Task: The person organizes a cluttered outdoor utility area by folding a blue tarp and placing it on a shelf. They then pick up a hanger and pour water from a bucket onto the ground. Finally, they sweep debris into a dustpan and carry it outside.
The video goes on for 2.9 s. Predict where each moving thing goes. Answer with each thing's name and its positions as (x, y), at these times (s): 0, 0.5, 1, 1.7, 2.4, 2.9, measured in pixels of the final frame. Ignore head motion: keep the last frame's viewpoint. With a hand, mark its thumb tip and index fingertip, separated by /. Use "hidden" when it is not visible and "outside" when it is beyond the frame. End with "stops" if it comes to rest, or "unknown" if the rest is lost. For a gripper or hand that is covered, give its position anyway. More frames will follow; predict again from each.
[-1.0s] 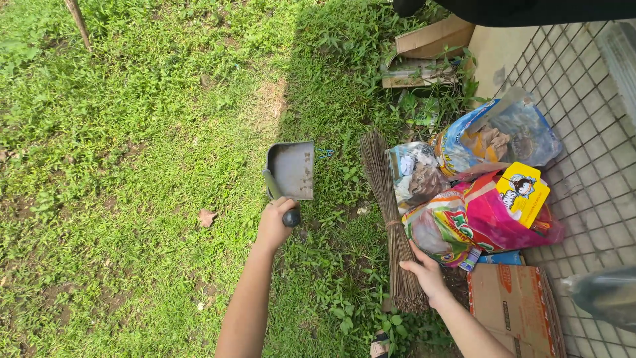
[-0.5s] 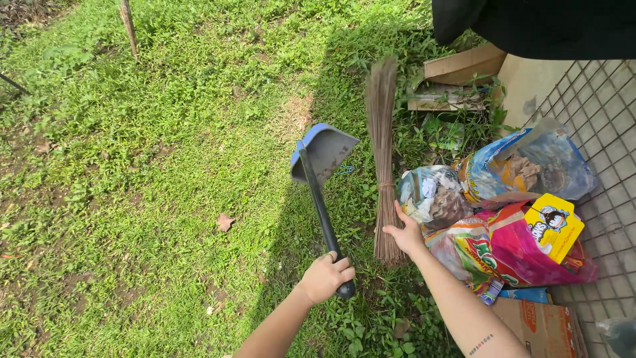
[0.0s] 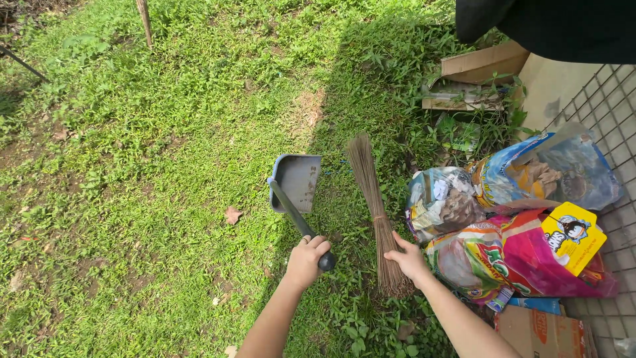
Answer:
long-handled blue dustpan: (295, 187) (278, 170) (264, 185) (273, 179) (268, 229) (318, 261)
brown stick broom: (378, 214) (338, 205) (329, 216) (352, 219) (368, 211) (438, 319)
left hand: (321, 263)/(328, 249) (267, 229)/(265, 225) (255, 223)/(252, 219) (308, 263)/(314, 249) (311, 288)/(317, 273) (327, 286)/(338, 267)
right hand: (387, 255)/(393, 230) (364, 252)/(358, 223) (363, 256)/(354, 231) (391, 249)/(372, 229) (382, 249)/(383, 227) outside/(456, 328)

